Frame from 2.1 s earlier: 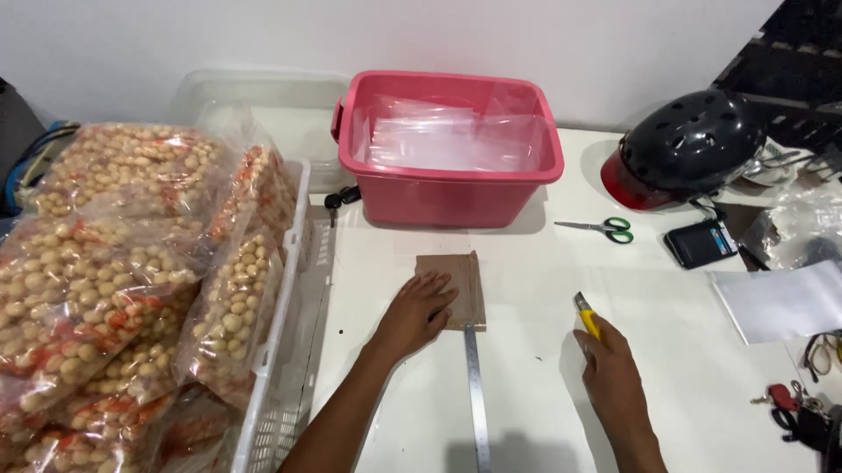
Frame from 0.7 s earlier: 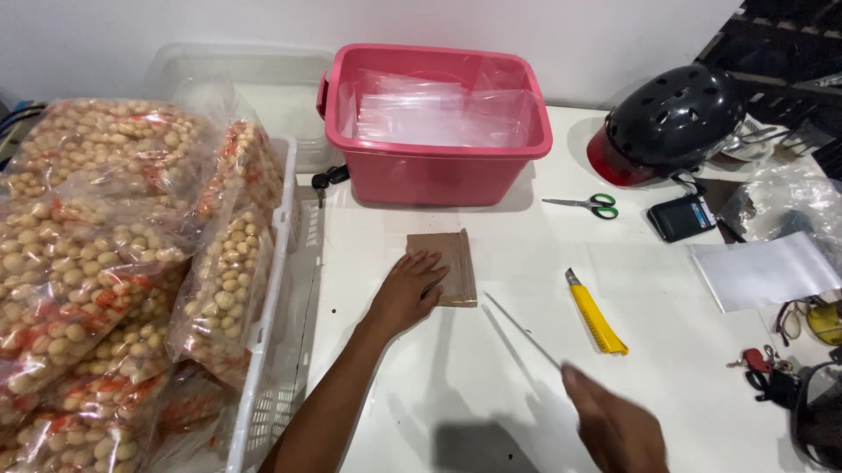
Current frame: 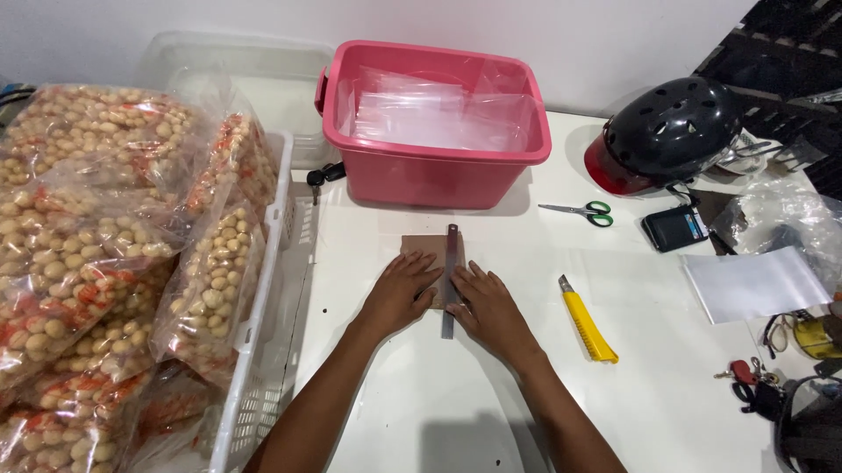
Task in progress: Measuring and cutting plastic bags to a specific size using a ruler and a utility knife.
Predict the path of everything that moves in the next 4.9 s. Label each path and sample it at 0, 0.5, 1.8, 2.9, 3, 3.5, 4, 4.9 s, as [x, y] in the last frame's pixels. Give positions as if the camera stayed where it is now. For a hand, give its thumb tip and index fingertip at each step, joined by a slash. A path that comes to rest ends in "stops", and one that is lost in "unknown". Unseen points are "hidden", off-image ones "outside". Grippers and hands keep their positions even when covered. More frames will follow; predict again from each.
yellow utility knife: [587, 323] [587, 323] [587, 323] [475, 265] [474, 265] [480, 288] [485, 293] [482, 344]
left hand: [436, 291]/[444, 272] [434, 291]/[440, 275] [454, 301]/[452, 257] stops
right hand: [447, 304]/[450, 276] [447, 309]/[450, 274] [511, 281]/[518, 262] [474, 259]/[473, 249] [473, 257]/[472, 248] [472, 275]/[469, 270] [479, 282]/[479, 269] [486, 332]/[480, 338]

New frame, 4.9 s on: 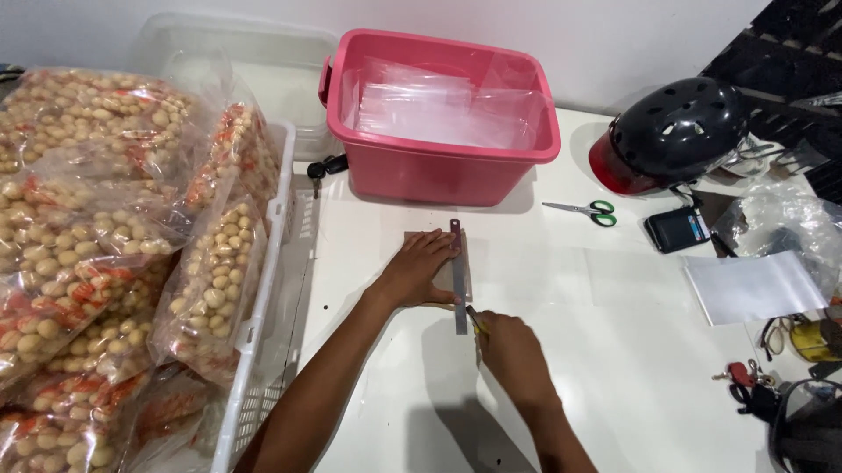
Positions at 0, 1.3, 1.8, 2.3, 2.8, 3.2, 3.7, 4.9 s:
yellow utility knife: [488, 344] [487, 393] stops
clear plastic bag: [435, 268] [435, 268] [435, 268] [419, 260] [440, 261] [441, 252] stops
clear plastic offcut strip: [479, 265] [519, 265] [570, 259] [585, 261] stops
left hand: [461, 305]/[459, 250] [465, 293]/[459, 255] [463, 295]/[458, 255] [430, 257]/[438, 226] [435, 240]/[430, 202] [453, 256]/[412, 200] [419, 242]/[421, 233] [419, 239]/[425, 237]
right hand: [492, 332]/[485, 338] [481, 275]/[511, 248] [513, 273]/[541, 243] [522, 274]/[541, 254] [467, 274]/[469, 249] [467, 252]/[463, 248] [470, 247]/[475, 249] [477, 247]/[478, 241]

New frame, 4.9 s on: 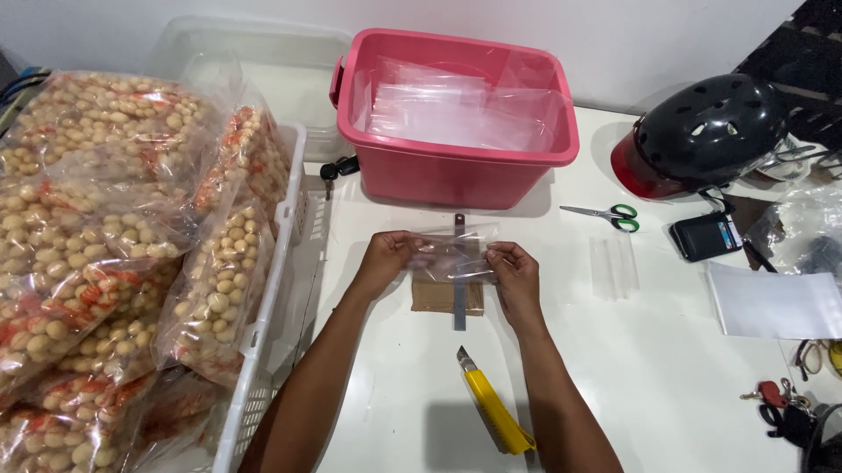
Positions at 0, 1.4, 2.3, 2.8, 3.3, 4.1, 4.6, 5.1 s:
left hand: [427, 243]/[434, 241] [420, 240]/[433, 234] [423, 248]/[441, 239] [433, 266]/[442, 255] [419, 240]/[430, 235] [421, 247]/[426, 231] [437, 259]/[439, 240] [438, 259]/[442, 235]
right hand: [487, 252]/[489, 245] [482, 259]/[479, 259] [483, 258]/[475, 259] [484, 256]/[476, 262] [481, 269]/[473, 274] [494, 247]/[474, 248] [477, 263]/[473, 248] [469, 279]/[474, 248]

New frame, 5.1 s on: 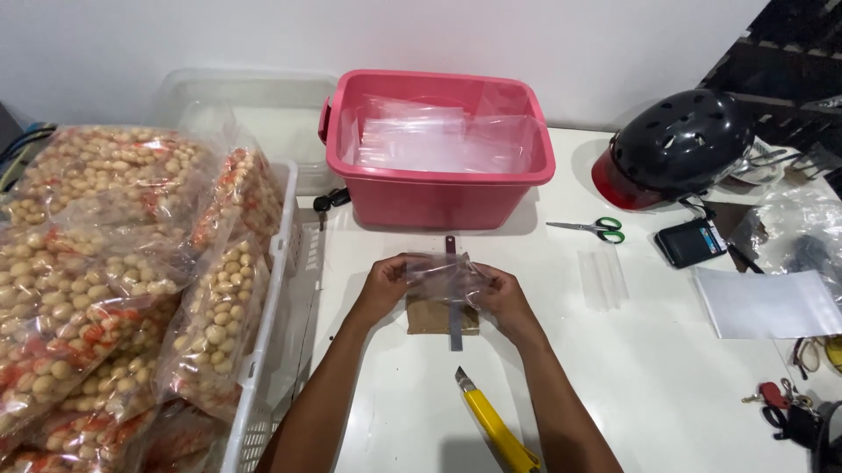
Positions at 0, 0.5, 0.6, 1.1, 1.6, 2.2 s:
left hand: [429, 278]/[432, 255] [425, 289]/[431, 255] [426, 290]/[432, 253] [422, 285]/[427, 244] [398, 271]/[412, 230] [422, 272]/[423, 263]
right hand: [461, 296]/[464, 265] [461, 289]/[468, 255] [462, 286]/[468, 250] [464, 298]/[469, 252] [465, 305]/[470, 247] [460, 311]/[452, 275]

